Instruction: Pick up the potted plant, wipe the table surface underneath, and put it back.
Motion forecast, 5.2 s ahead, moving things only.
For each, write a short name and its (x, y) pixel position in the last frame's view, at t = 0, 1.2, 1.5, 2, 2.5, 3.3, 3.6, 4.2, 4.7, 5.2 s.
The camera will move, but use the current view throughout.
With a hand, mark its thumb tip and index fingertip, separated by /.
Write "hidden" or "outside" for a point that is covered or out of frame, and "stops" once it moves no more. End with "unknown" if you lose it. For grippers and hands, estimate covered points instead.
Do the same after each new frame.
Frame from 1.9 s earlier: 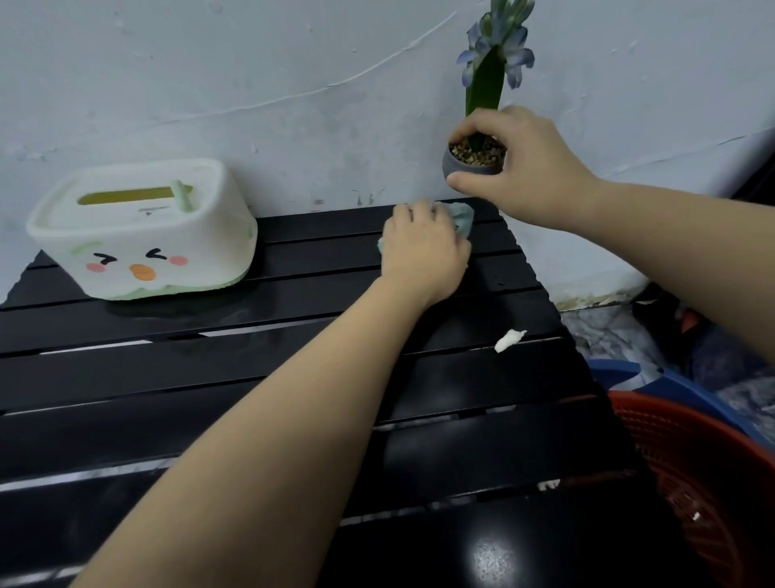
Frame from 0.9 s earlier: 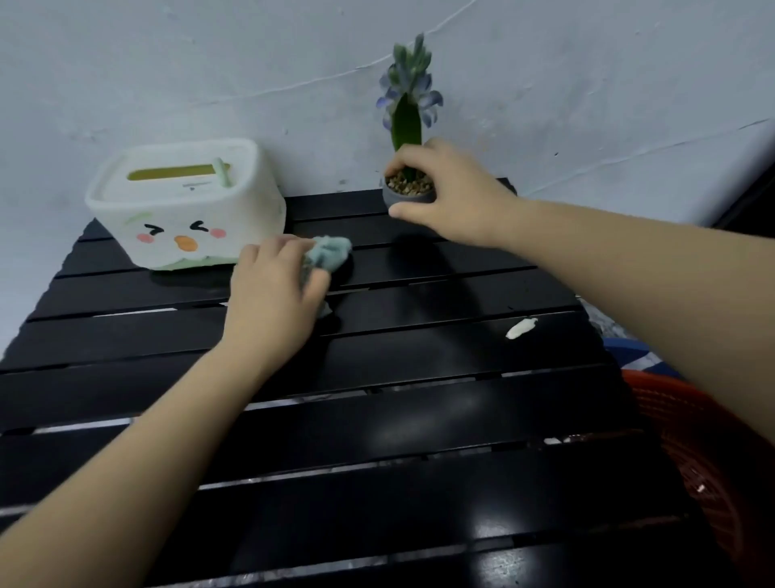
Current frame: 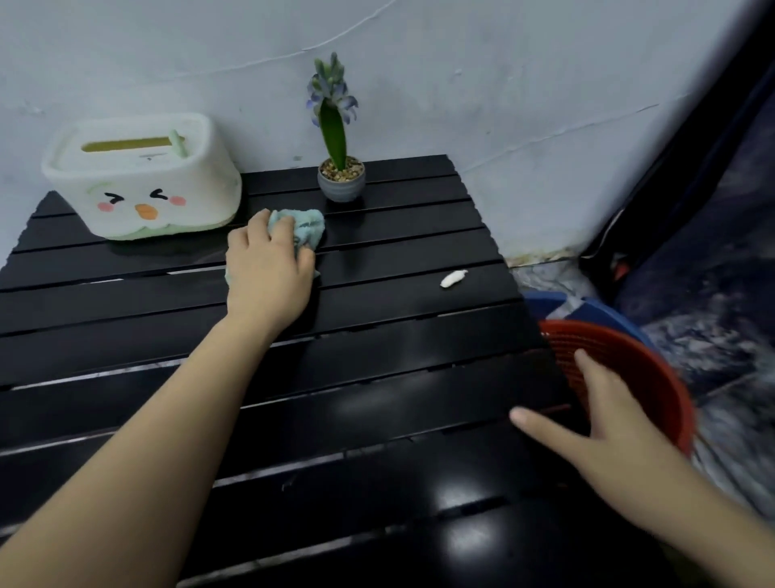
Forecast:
light blue cloth: (299, 229) (403, 239) (514, 245) (405, 354) (483, 353) (395, 516) (461, 458) (585, 396) outside (603, 500)
left hand: (299, 244)/(282, 217) (408, 250)/(391, 218) (507, 254)/(500, 226) (420, 354)/(421, 300) (479, 372)/(481, 322) (386, 508)/(409, 418) (477, 495)/(487, 412) (591, 400)/(600, 368) outside/(446, 585) (632, 495)/(629, 449)
right hand: (520, 418)/(568, 340) (525, 433)/(544, 383) (524, 435)/(546, 369) (544, 483)/(565, 403) (547, 477)/(565, 423) (591, 582)/(587, 477) (588, 574)/(592, 489) outside/(595, 489) outside/(610, 540) outside/(612, 530)

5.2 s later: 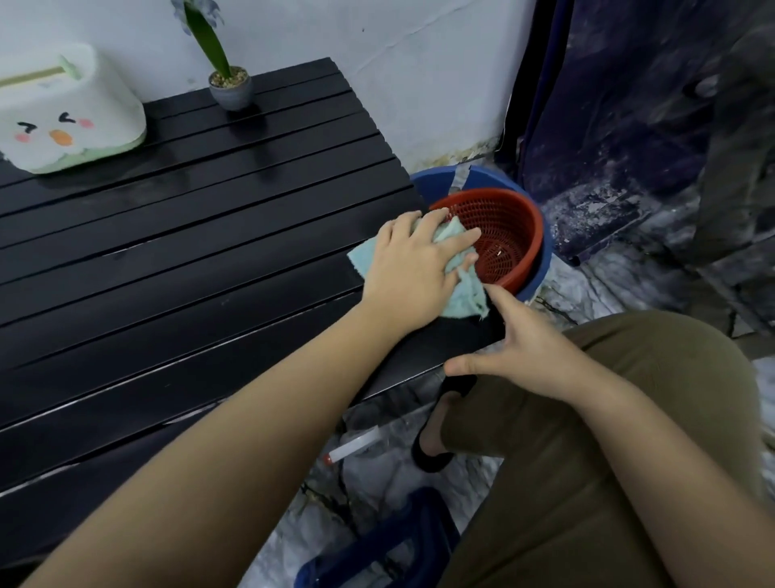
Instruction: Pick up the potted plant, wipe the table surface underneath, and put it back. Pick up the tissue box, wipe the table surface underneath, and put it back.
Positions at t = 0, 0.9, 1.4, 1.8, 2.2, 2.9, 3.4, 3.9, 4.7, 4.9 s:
white tissue box with cartoon face: (64, 109) (64, 109) (64, 109) (65, 112) (41, 67) (7, 22) outside outside outside outside
light blue cloth: (453, 273) (104, 196) (40, 221) (49, 219) outside (83, 141) outside (119, 137) (19, 160) (87, 194)
small white paper scrap: hidden hidden outside outside outside hidden hidden hidden hidden (120, 216)
left hand: (465, 260)/(469, 237) (49, 142)/(69, 146) (72, 226)/(8, 203) (63, 225)/(43, 219) outside (79, 143)/(73, 122) outside (112, 141)/(111, 124) (3, 154)/(21, 175) (59, 156)/(92, 197)
right hand: (444, 369)/(454, 284) (238, 276)/(248, 224) (73, 144)/(90, 91) (56, 143)/(65, 58) (35, 98)/(50, 14) (17, 59)/outside outside (3, 38)/outside outside outside

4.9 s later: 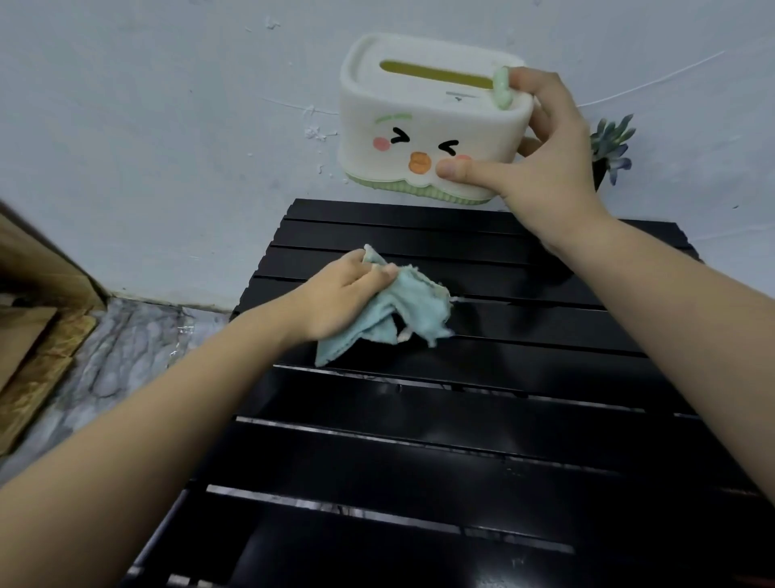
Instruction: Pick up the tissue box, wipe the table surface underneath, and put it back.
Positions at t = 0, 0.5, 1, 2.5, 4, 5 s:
white tissue box with cartoon face: (434, 119) (442, 113) (427, 125) (402, 207) stops
light blue cloth: (394, 307) (333, 223) (473, 263) (435, 340) (768, 392) (563, 327)
small white paper scrap: (404, 333) (731, 444) stops
left hand: (395, 266)/(393, 308) (334, 212)/(302, 186) (470, 271)/(471, 254) (417, 353)/(417, 362) (763, 398)/(745, 359) (614, 346)/(593, 296)
right hand: (442, 159)/(496, 83) (449, 153)/(505, 81) (433, 161)/(484, 97) (486, 389)/(516, 334) outside outside

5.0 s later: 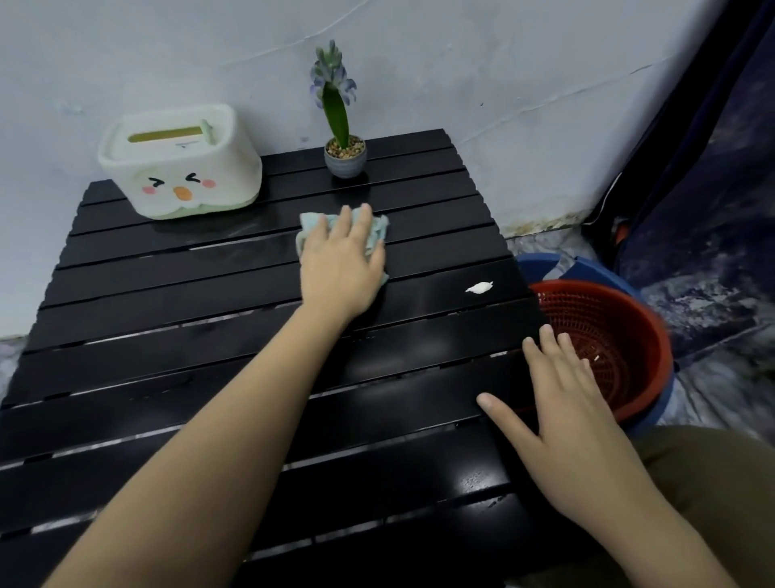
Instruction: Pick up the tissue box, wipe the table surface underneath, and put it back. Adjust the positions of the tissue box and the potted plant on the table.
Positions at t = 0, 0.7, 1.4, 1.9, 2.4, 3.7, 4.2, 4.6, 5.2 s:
light blue cloth: (343, 234) (417, 244) (387, 313) (582, 285) (337, 548) (621, 315) (156, 430) (79, 521) (47, 579)
small white paper scrap: (480, 287) (480, 287) (480, 287) (564, 334) hidden hidden hidden hidden hidden
left hand: (379, 237)/(362, 203) (426, 206)/(434, 179) (406, 341)/(398, 289) (579, 286)/(566, 273) (351, 502)/(383, 436) (622, 308)/(598, 306) (133, 437)/(156, 422) (89, 540)/(64, 486) (138, 443)/(115, 405)
right hand: (490, 392)/(530, 324) (515, 411)/(551, 338) (540, 454)/(591, 373) (539, 450)/(592, 374) (568, 531)/(631, 435) (575, 534)/(645, 437) (312, 529)/(347, 415) (259, 539)/(296, 430) (221, 458)/(266, 377)

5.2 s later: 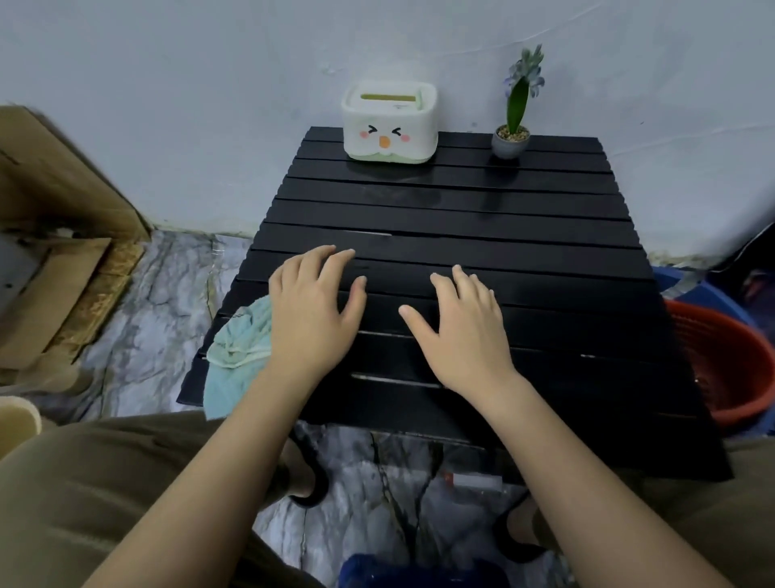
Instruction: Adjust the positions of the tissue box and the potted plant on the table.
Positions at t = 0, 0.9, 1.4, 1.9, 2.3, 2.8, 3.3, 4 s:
potted plant with blue flowers: (512, 129) (512, 129) (512, 129) (512, 129) (512, 129) (512, 129) (511, 129) (499, 170)
white tissue box with cartoon face: (389, 121) (389, 123) (384, 137) (381, 173) (380, 176) (391, 167) stops
left hand: (357, 279)/(346, 254) (362, 146)/(355, 105) (355, 152)/(347, 124) (349, 189)/(341, 161) (343, 198)/(341, 165) (368, 161)/(364, 128) (492, 225)/(500, 194) (477, 250)/(477, 235)
right hand: (405, 305)/(434, 272) (409, 149)/(427, 105) (416, 160)/(431, 116) (412, 201)/(428, 156) (413, 203)/(429, 156) (477, 160)/(493, 121) (496, 160)/(500, 128) (483, 192)/(480, 167)

